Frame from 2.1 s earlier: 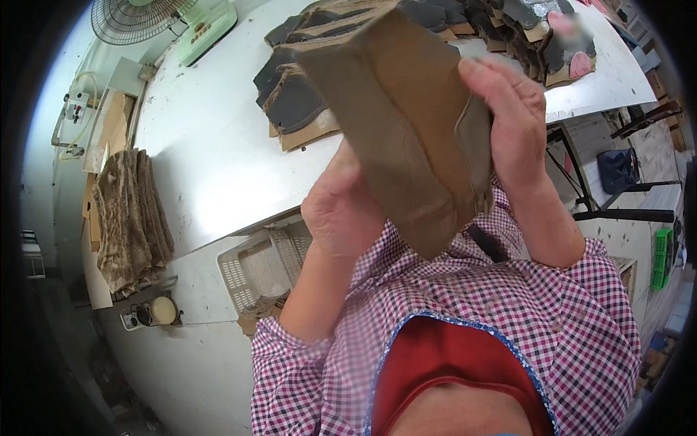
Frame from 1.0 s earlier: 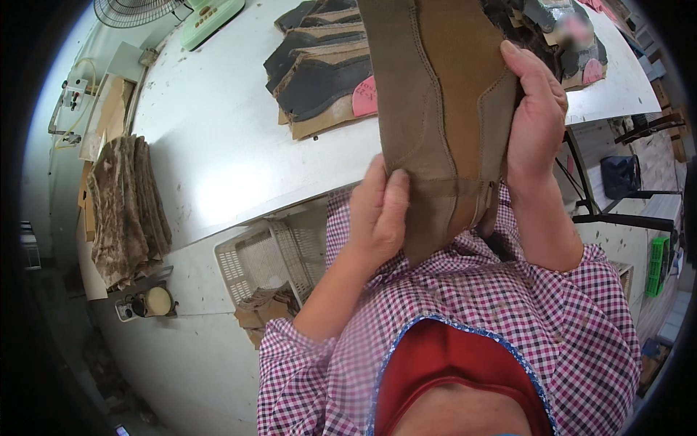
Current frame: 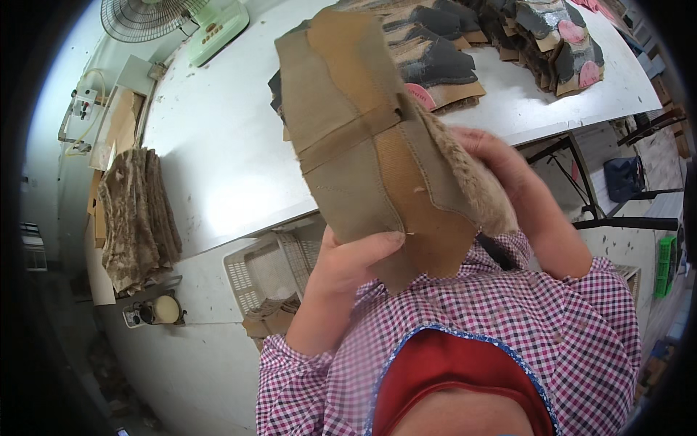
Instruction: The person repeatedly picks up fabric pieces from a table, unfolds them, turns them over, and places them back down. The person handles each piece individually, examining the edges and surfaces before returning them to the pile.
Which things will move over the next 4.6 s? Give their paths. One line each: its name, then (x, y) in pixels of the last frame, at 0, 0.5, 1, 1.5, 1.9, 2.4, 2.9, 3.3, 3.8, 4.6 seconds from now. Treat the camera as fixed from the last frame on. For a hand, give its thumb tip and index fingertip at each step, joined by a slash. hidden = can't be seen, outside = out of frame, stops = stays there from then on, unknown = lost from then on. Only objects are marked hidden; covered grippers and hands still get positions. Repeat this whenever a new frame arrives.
brown fur-lined boot upper: (372, 150) (361, 151) (333, 144) (354, 142) (347, 141) (360, 132) (376, 121) (400, 117) (434, 128) (227, 76)
left hand: (388, 244)/(400, 190) (390, 231)/(392, 176) (380, 227)/(376, 170) (393, 224)/(389, 175) (412, 202)/(399, 175) (421, 211)/(410, 185) (437, 209)/(425, 186) (462, 216)/(450, 191) (466, 229)/(456, 201) (288, 199)/(286, 188)
right hand: (455, 132)/(432, 135) (423, 125)/(414, 119) (452, 185)/(455, 161) (458, 210)/(461, 197) (451, 193)/(459, 180) (456, 198)/(460, 185) (460, 176)/(465, 166) (479, 151)/(475, 147) (506, 58)/(499, 59) (398, 121)/(385, 98)

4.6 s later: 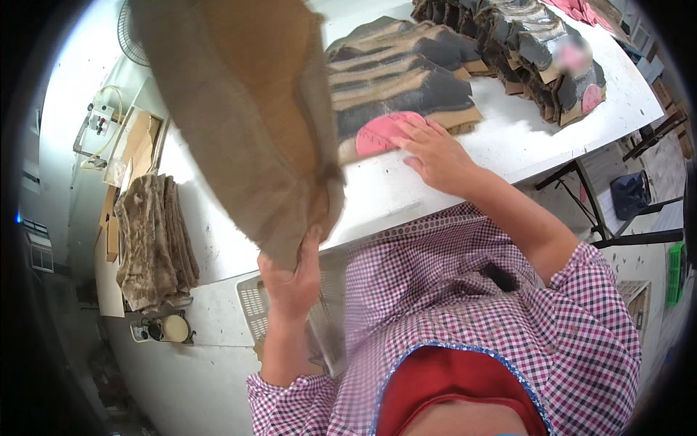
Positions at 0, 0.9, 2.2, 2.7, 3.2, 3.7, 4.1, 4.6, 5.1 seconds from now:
brown fur-lined boot upper: (256, 120) (413, 189) (433, 186) (414, 195) (294, 163) (221, 217) stops
brown fur-lined boot upper: (392, 116) (392, 116) (392, 116) (392, 116) (392, 116) (392, 116) (374, 99) (374, 111) (485, 131)
left hand: (313, 234)/(310, 225) (364, 227)/(364, 201) (389, 172)/(383, 147) (377, 186)/(374, 156) (275, 172)/(268, 172) (260, 116)/(249, 109) (314, 133)/(297, 122) (393, 160)/(403, 151) (370, 124)/(365, 110)
right hand: (409, 160)/(396, 138) (415, 191)/(403, 168) (395, 220)/(389, 193) (467, 182)/(474, 140) (488, 151)/(489, 127) (404, 109)/(402, 89) (428, 110)/(427, 96) (376, 101)/(390, 113) (512, 109)/(489, 101)

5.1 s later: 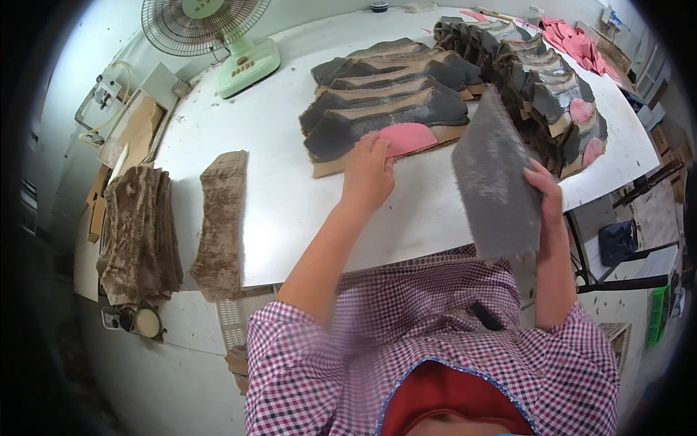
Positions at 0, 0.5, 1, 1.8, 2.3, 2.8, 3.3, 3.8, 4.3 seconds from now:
brown fur-lined boot upper: (499, 183) (394, 208) (402, 197) (416, 236) (423, 239) (412, 227) (423, 245) (423, 235) (409, 253)
left hand: (390, 159)/(388, 144) (372, 195)/(406, 167) (437, 239)/(426, 191) (377, 266)/(404, 236) (397, 266)/(418, 232) (404, 274)/(425, 239) (441, 283)/(441, 247) (438, 274)/(427, 241) (339, 246)/(361, 207)
right hand: (528, 168)/(507, 156) (480, 226)/(463, 199) (437, 260)/(434, 225) (478, 191)/(471, 188) (482, 177)/(486, 166) (470, 242)/(468, 233) (477, 227)/(473, 224) (476, 220)/(473, 221) (468, 244)/(473, 241)

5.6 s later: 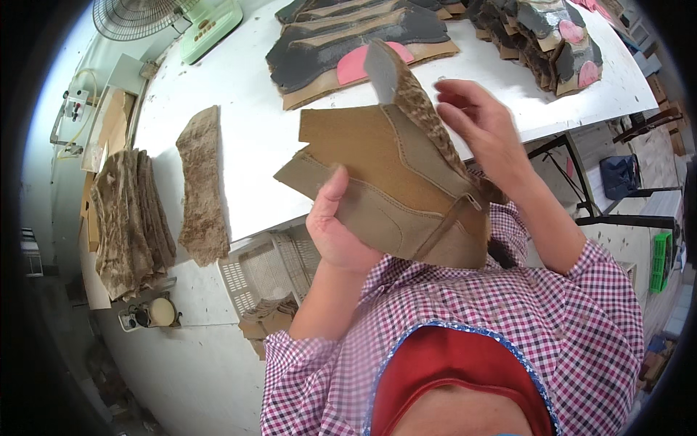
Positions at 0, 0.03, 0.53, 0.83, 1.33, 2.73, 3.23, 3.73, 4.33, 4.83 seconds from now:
brown fur-lined boot upper: (397, 183) (393, 184) (388, 184) (386, 188) (387, 187) (418, 162) (410, 148) (386, 147) (351, 148) (351, 137)
left hand: (334, 174)/(361, 139) (330, 175)/(356, 138) (319, 185)/(346, 142) (326, 190)/(352, 148) (347, 187)/(364, 150) (406, 236)/(424, 190) (436, 233)/(445, 204) (403, 242)/(410, 187) (387, 213)/(385, 161) (386, 220)/(386, 162)
right hand: (438, 116)/(434, 103) (445, 122)/(443, 105) (446, 182)/(459, 153) (448, 191)/(455, 166) (446, 190)/(454, 174) (475, 89)/(475, 113) (467, 60)/(435, 82) (476, 101)/(462, 109) (481, 111)/(479, 90) (453, 189)/(460, 167)

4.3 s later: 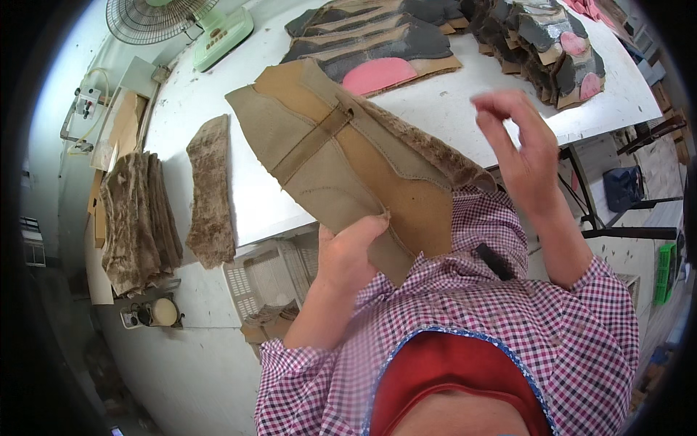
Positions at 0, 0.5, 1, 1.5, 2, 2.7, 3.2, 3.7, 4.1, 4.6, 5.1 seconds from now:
brown fur-lined boot upper: (348, 163) (347, 153) (355, 154) (352, 153) (367, 154) (390, 151) (425, 145) (400, 67) (406, 159) (413, 158) (412, 160)
left hand: (381, 226)/(381, 176) (380, 233)/(382, 177) (399, 212)/(390, 173) (413, 207)/(399, 181) (427, 219)/(415, 197) (450, 235)/(439, 212) (462, 243)/(455, 220) (372, 202)/(364, 170) (377, 196)/(370, 176) (318, 172)/(333, 157) (334, 158)/(330, 165)
right hand: (474, 127)/(473, 107) (445, 204)/(452, 183) (448, 212)/(451, 203) (442, 202)/(449, 189) (447, 200)/(454, 189) (461, 177)/(462, 178) (489, 95)/(482, 101) (517, 21)/(485, 14) (459, 122)/(466, 122) (420, 162)/(398, 146) (417, 162)/(395, 146)

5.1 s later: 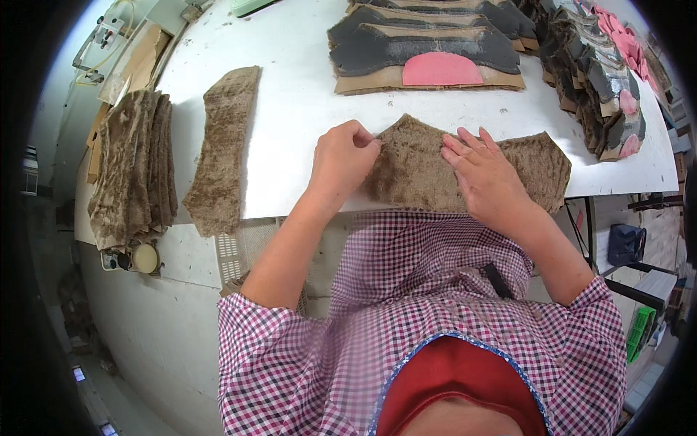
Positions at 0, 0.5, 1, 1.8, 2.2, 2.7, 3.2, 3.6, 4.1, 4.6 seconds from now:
brown fur-lined boot upper: (460, 169) (462, 170) (482, 170) (494, 167) (492, 167) (483, 168) (493, 167) (481, 166) (312, 101) (227, 137)
left hand: (374, 144)/(367, 149) (366, 142)/(357, 134) (450, 155)/(447, 122) (456, 155)/(443, 113) (453, 154)/(449, 114) (529, 177)/(539, 147) (522, 172)/(526, 134) (459, 166)/(447, 116) (289, 87)/(283, 104) (301, 62)/(290, 48)
right hand: (464, 173)/(446, 149) (406, 176)/(406, 140) (543, 159)/(551, 143) (552, 162)/(560, 163) (547, 152)/(554, 156) (549, 143)/(555, 146) (525, 176)/(538, 142) (528, 165)/(541, 132) (556, 167)/(554, 144) (530, 123)/(525, 106)

